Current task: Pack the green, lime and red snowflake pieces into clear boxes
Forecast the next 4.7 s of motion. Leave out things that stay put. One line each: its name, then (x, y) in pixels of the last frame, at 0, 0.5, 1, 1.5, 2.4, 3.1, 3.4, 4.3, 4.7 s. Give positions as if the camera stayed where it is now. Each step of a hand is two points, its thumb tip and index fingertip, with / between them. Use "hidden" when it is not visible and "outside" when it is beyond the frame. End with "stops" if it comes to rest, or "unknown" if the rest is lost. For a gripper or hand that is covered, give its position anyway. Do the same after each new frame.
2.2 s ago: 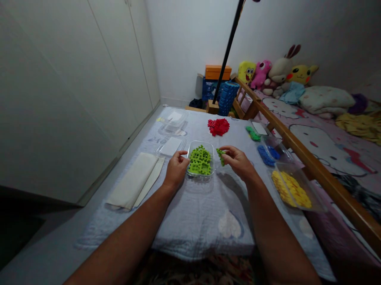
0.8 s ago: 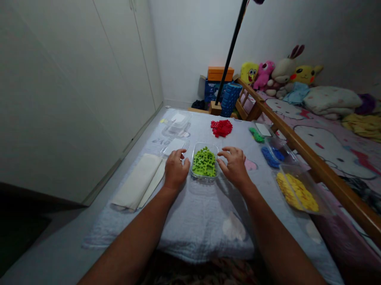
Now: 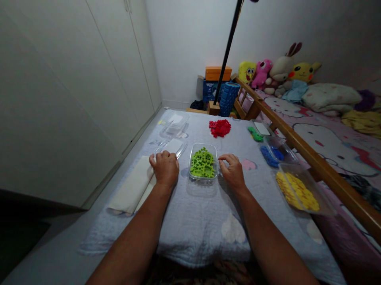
clear lid with white label: (173, 148) (173, 147) (178, 138) (175, 134) (204, 150) (204, 158) stops
left hand: (175, 160)/(176, 160) (174, 160)/(175, 161) (179, 156)/(180, 157) (163, 147)/(162, 151) (190, 160)/(185, 165) (190, 164)/(185, 172) (190, 164)/(186, 170) (192, 163)/(189, 159) (193, 163)/(191, 157)
right hand: (221, 161)/(217, 162) (222, 162)/(218, 163) (223, 160)/(220, 162) (224, 159)/(221, 161) (217, 161)/(217, 160) (218, 166)/(218, 167) (217, 166)/(217, 162) (213, 167)/(217, 155) (213, 165)/(216, 156)

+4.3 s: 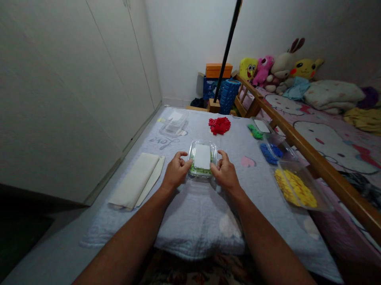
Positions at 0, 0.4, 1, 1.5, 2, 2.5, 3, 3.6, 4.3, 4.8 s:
clear box of lime pieces: (202, 162) (202, 160) (201, 158) (202, 158) (201, 158) (201, 158) (217, 152) (226, 149) (245, 144) (250, 143)
clear lid with white label: (202, 157) (202, 156) (202, 155) (202, 155) (201, 155) (202, 155) (217, 149) (227, 145) (247, 139) (251, 138)
left hand: (191, 160)/(188, 156) (193, 160)/(190, 154) (193, 160)/(189, 154) (192, 160)/(190, 153) (193, 160)/(190, 153) (193, 160)/(189, 154) (197, 160)/(194, 153) (203, 175)/(206, 169) (197, 149)/(198, 145) (193, 148)/(195, 145)
right hand: (212, 164)/(216, 152) (212, 162)/(215, 154) (212, 161)/(214, 153) (213, 161)/(214, 154) (212, 160)/(214, 153) (211, 161)/(213, 154) (228, 154)/(231, 149) (217, 161)/(216, 157) (243, 151)/(239, 148) (248, 150)/(245, 147)

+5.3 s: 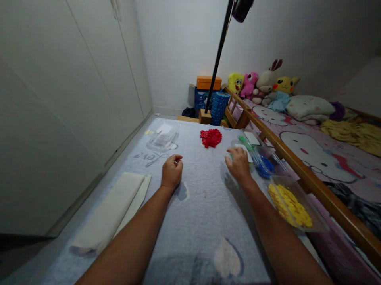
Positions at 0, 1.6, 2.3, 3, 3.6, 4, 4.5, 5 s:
pile of red snowflake pieces: (211, 138) (204, 147) (204, 155) (205, 161) (203, 163) (205, 170) (199, 172) (206, 174)
left hand: (180, 162)/(183, 159) (181, 162)/(184, 159) (181, 162)/(184, 160) (181, 163)/(184, 160) (181, 163)/(184, 160) (181, 161)/(184, 160) (181, 160)/(179, 153) (191, 164)/(189, 156)
right hand: (227, 156)/(225, 151) (203, 152)/(205, 144) unknown

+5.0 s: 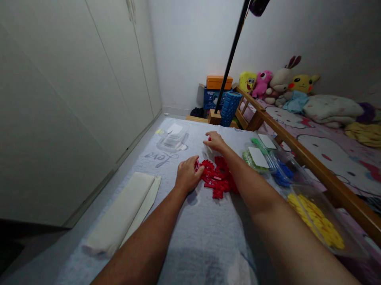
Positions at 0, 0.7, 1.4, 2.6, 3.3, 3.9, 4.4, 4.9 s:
pile of red snowflake pieces: (217, 177) (222, 182) (221, 189) (225, 193) (222, 186) (216, 188) stops
empty clear lidded box: (174, 137) (174, 137) (174, 137) (174, 137) (174, 137) (177, 141) (179, 143) (184, 157)
left hand: (202, 166)/(200, 157) (210, 174)/(206, 162) (215, 180)/(214, 166) (226, 222)/(222, 177) (217, 191)/(220, 178) unknown
right hand: (205, 143)/(204, 138) (213, 164)/(211, 165) (212, 170)/(209, 166) (232, 178)/(231, 173) (233, 178)/(229, 174) (238, 176)/(235, 172) (237, 177)/(234, 174) (231, 170)/(228, 166)

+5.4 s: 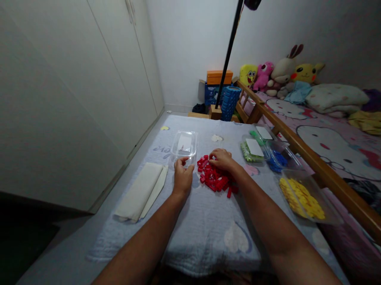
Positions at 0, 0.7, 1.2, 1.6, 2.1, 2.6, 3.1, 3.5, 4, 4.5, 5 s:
empty clear lidded box: (185, 147) (185, 147) (187, 149) (192, 154) (192, 156) stops
left hand: (192, 165)/(187, 159) (176, 153)/(171, 151) (175, 156)/(172, 151) (180, 160)/(176, 154) (182, 162)/(179, 156) (182, 163)/(179, 157) (182, 163)/(179, 157) (182, 164)/(180, 157) (182, 160)/(180, 157) stops
right hand: (209, 161)/(208, 160) (192, 138)/(195, 136) (197, 140)/(198, 138) (202, 144)/(204, 143) (206, 144)/(208, 144) (207, 144)/(208, 143) (202, 144)/(206, 144) (203, 143)/(208, 143) (201, 161)/(203, 156) (196, 174)/(196, 172) (196, 170)/(195, 169)

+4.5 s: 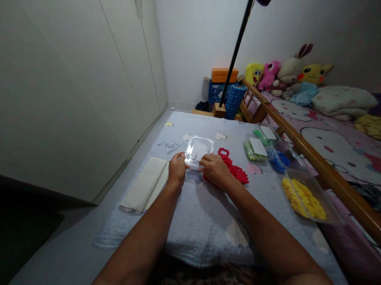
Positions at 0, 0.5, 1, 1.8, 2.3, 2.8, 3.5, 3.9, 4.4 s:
left hand: (185, 154)/(187, 154) (185, 155)/(186, 154) (192, 157)/(187, 154) stops
right hand: (200, 170)/(200, 168) (200, 166)/(200, 166) (209, 146)/(213, 147) (211, 140)/(213, 140) (212, 138)/(212, 139) (205, 142)/(211, 142) (208, 143)/(213, 143) (207, 143)/(211, 143) (210, 144)/(212, 143)

